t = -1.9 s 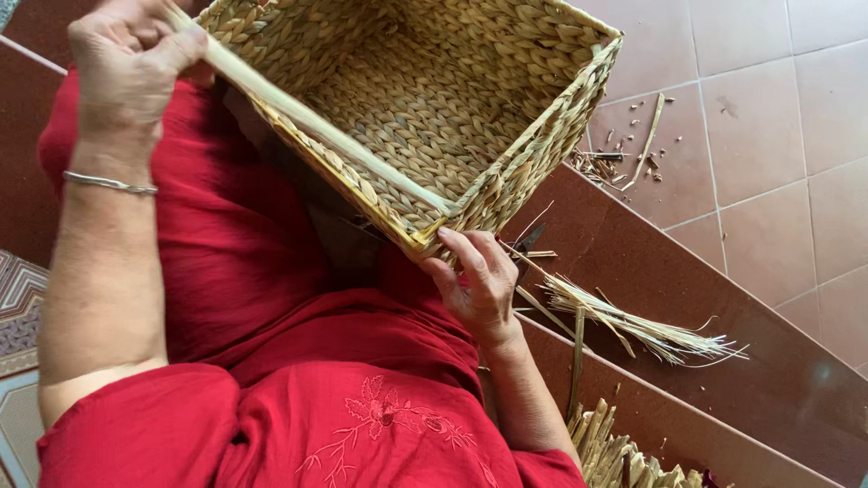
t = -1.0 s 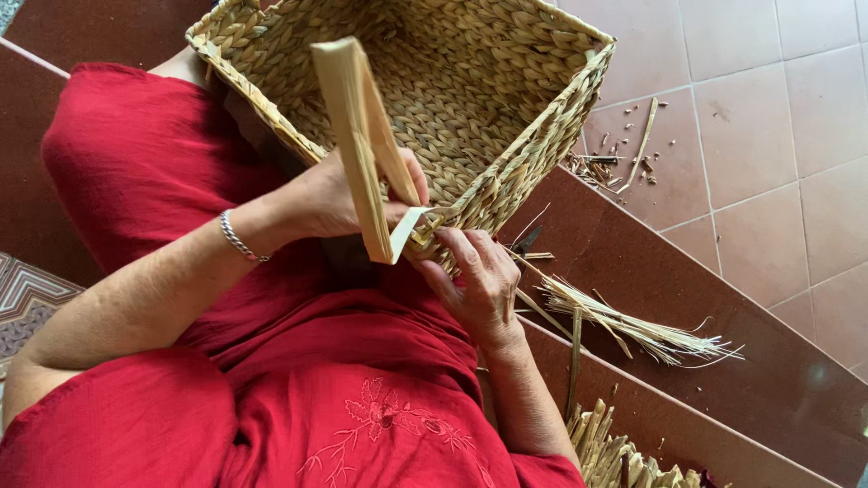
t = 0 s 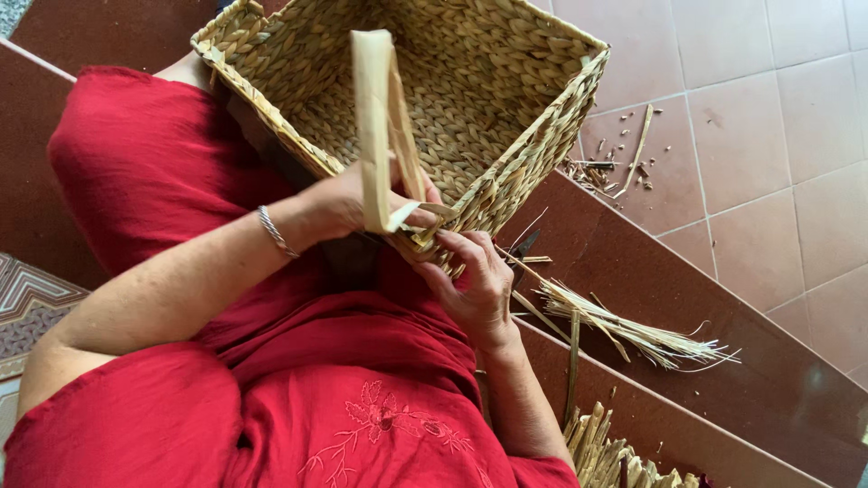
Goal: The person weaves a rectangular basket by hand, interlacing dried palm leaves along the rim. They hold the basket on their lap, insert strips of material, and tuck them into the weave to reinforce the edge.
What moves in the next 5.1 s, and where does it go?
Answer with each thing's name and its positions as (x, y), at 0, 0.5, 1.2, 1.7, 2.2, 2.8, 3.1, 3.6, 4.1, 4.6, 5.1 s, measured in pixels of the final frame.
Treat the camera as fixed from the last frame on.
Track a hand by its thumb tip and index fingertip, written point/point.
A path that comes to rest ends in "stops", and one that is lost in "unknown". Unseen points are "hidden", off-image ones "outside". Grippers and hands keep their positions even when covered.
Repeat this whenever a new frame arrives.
woven rectangular basket: (404, 113) (401, 110) (400, 97) (397, 101) (397, 110) (411, 111) (415, 117) (421, 119) (411, 112) stops
long dried palm leaf strip: (376, 88) (372, 97) (395, 124) (464, 284) (466, 340) (451, 274) (442, 284) (448, 300) (399, 305) (295, 115) (285, 110)
left hand: (433, 222)/(437, 204) (434, 224)/(432, 199) (432, 173)/(435, 178) (430, 180)/(433, 186) (427, 226)/(441, 207) (442, 239)/(434, 229) (440, 236)/(426, 240) (437, 260)/(441, 233) (432, 232)/(417, 233) (274, 81)/(286, 89) (230, 45)/outside
right hand: (422, 262)/(444, 233) (441, 236)/(449, 225) (470, 257)/(468, 262) (516, 392)/(522, 393) (503, 447)/(504, 451) (458, 293)/(458, 294) (431, 308)/(445, 319) (433, 333)/(450, 349) (453, 236)/(453, 196) (446, 226)/(447, 203) (429, 255)/(442, 243)

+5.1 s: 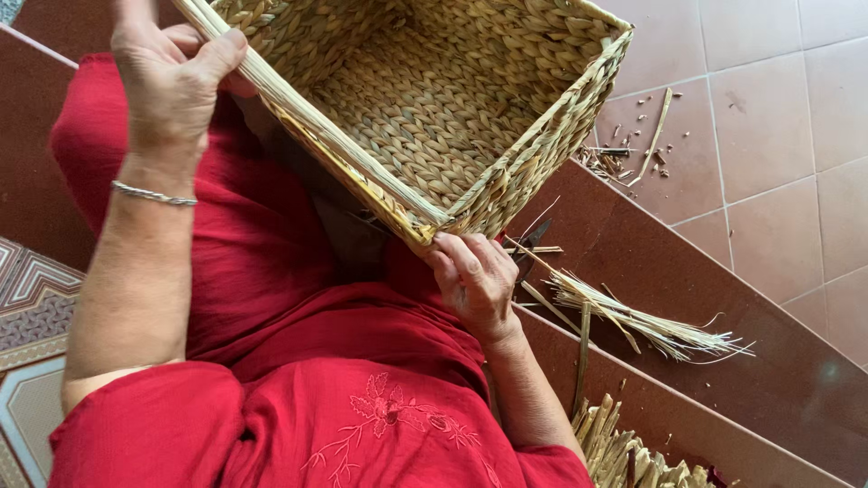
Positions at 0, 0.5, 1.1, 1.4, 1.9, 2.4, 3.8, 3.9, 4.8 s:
woven rectangular basket: (418, 108) (415, 107) (412, 106) (413, 102) (413, 105) (419, 108) (409, 102) (410, 102) (393, 83)
long dried palm leaf strip: (292, 103) (276, 105) (383, 120) (383, 102) (414, 110) (413, 108) (410, 87) (409, 93) (448, 188)
left hand: (237, 39)/outside (160, 29)/(169, 13) (419, 218)/(421, 201) (432, 213)/(426, 193) (440, 212)/(440, 204) (436, 213)/(438, 206) (433, 210)/(445, 200) (436, 214)/(442, 204) (428, 204)/(434, 153)
right hand: (432, 246)/(444, 236) (429, 252)/(442, 232) (437, 253)/(449, 230) (431, 251)/(449, 226) (434, 249)/(449, 222) (450, 244)/(450, 219) (446, 235)/(449, 215) (448, 235)/(449, 216) (493, 290)/(492, 292)

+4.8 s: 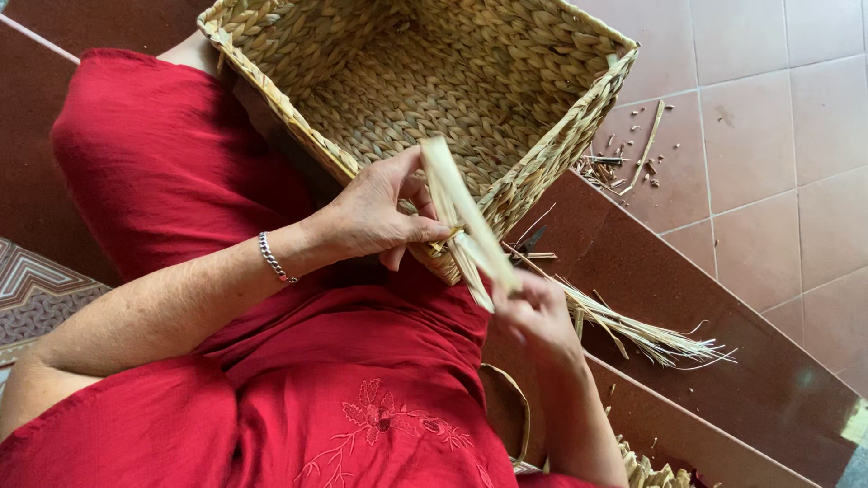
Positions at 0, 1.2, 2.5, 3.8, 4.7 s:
woven rectangular basket: (418, 115) (424, 128) (428, 133) (436, 132) (438, 126)
long dried palm leaf strip: (461, 210) (473, 314) (406, 345) (237, 168) (337, 208)
left hand: (446, 228)/(452, 179) (456, 267)/(452, 239) (424, 257)/(432, 233) (99, 107)/(124, 92) (438, 236)/(443, 225)
right hand: (499, 305)/(497, 307) (489, 332)/(485, 308) (453, 296)/(452, 290) (445, 278)/(462, 257) (450, 273)/(468, 257)

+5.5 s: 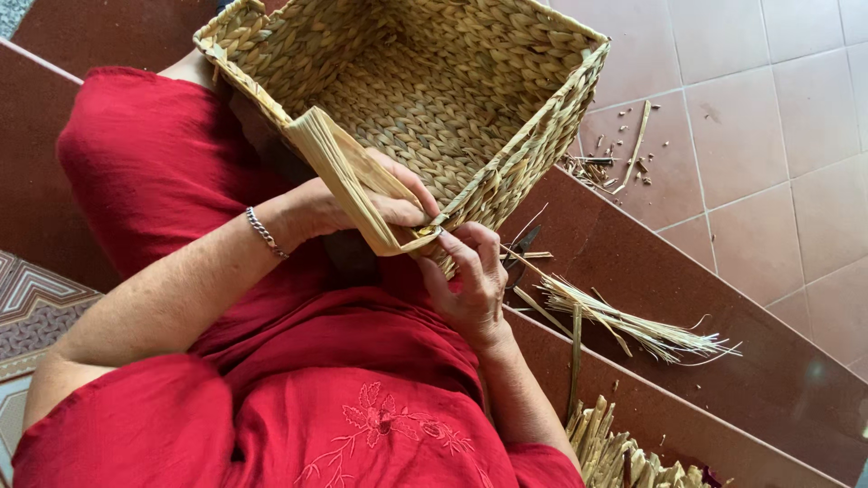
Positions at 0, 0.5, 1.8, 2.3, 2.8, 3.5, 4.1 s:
woven rectangular basket: (404, 111) (400, 107) (390, 111) (404, 112) (400, 106) (403, 106) (447, 47)
long dried palm leaf strip: (336, 163) (337, 173) (469, 282) (437, 270) (436, 288) (306, 127) (391, 57)
left hand: (424, 220)/(435, 214) (429, 215)/(427, 203) (413, 250)/(412, 228) (421, 262)/(416, 232) (425, 259)/(420, 221) (348, 162)/(356, 165) (468, 109)/(470, 128)
right hand: (427, 258)/(444, 234) (447, 235)/(449, 230) (507, 310)/(505, 279) (428, 285)/(453, 303) (431, 308)/(448, 334) (414, 273)/(475, 228) (544, 212)/(585, 170)

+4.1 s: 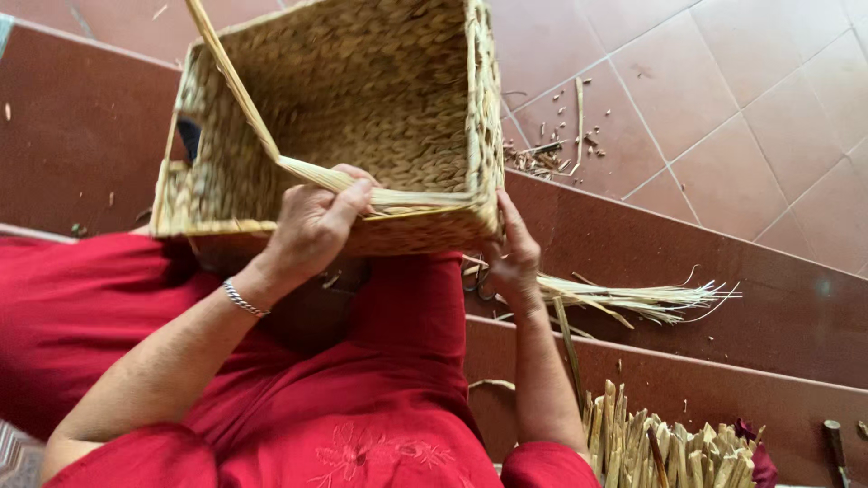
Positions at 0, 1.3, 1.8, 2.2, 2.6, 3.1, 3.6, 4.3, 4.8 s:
woven rectangular basket: (336, 129) (397, 67) (388, 58) (394, 48) (394, 48) (395, 45) (395, 44) (396, 35) (391, 36)
long dried palm leaf strip: (281, 160) outside outside outside outside outside outside outside (544, 62)
left hand: (362, 182)/(374, 193) outside outside (538, 41)/(542, 33) (538, 51)/(544, 41) (547, 47)/(541, 53) (543, 48)/(536, 54) (544, 47)/(539, 51) (539, 43)/(542, 33)
right hand: (479, 235)/(501, 190) (544, 80)/(546, 72) (544, 74)/(545, 66) (544, 71)/(546, 62) (543, 71)/(545, 63) (544, 69)/(545, 61) (543, 70)/(558, 62) (549, 57)/(553, 57) (540, 146)/(541, 146)

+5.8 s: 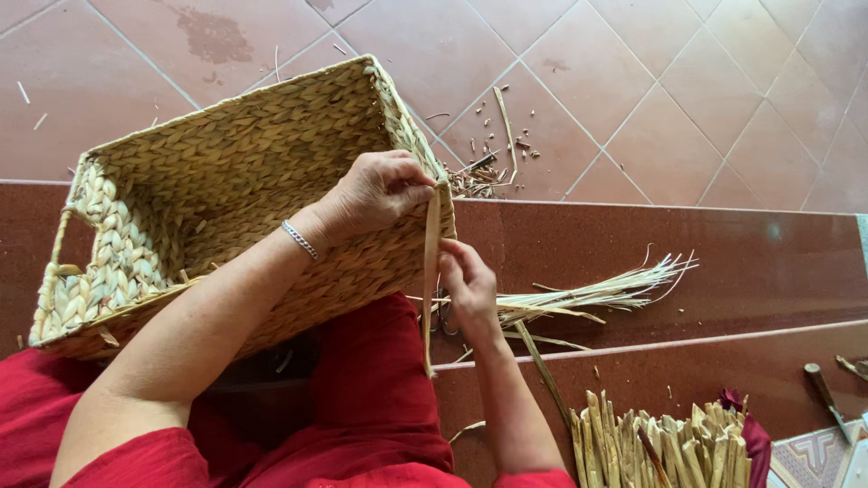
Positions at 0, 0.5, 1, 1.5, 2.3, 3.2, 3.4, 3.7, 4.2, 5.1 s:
long dried palm leaf strip: (430, 278) (427, 317) (348, 205) (367, 91) (389, 89) (392, 90) (399, 92) (398, 87) (400, 87) (395, 95)
left hand: (431, 194)/(430, 185) (427, 191)/(435, 171) (404, 140)/(410, 150) (342, 45)/(339, 34) (395, 107)/(403, 128) (430, 156)/(428, 143) (434, 164)/(433, 153) (425, 158)/(425, 146) (428, 168)/(430, 154) (429, 166)/(435, 158)
right hand: (444, 261)/(439, 248) (434, 260)/(431, 281) (441, 198)/(450, 174) (433, 184)/(447, 177) (429, 185)/(446, 175) (430, 185)/(446, 174) (430, 185)/(446, 174) (429, 184)/(448, 174) (426, 187)/(442, 184) (426, 182)/(435, 180)

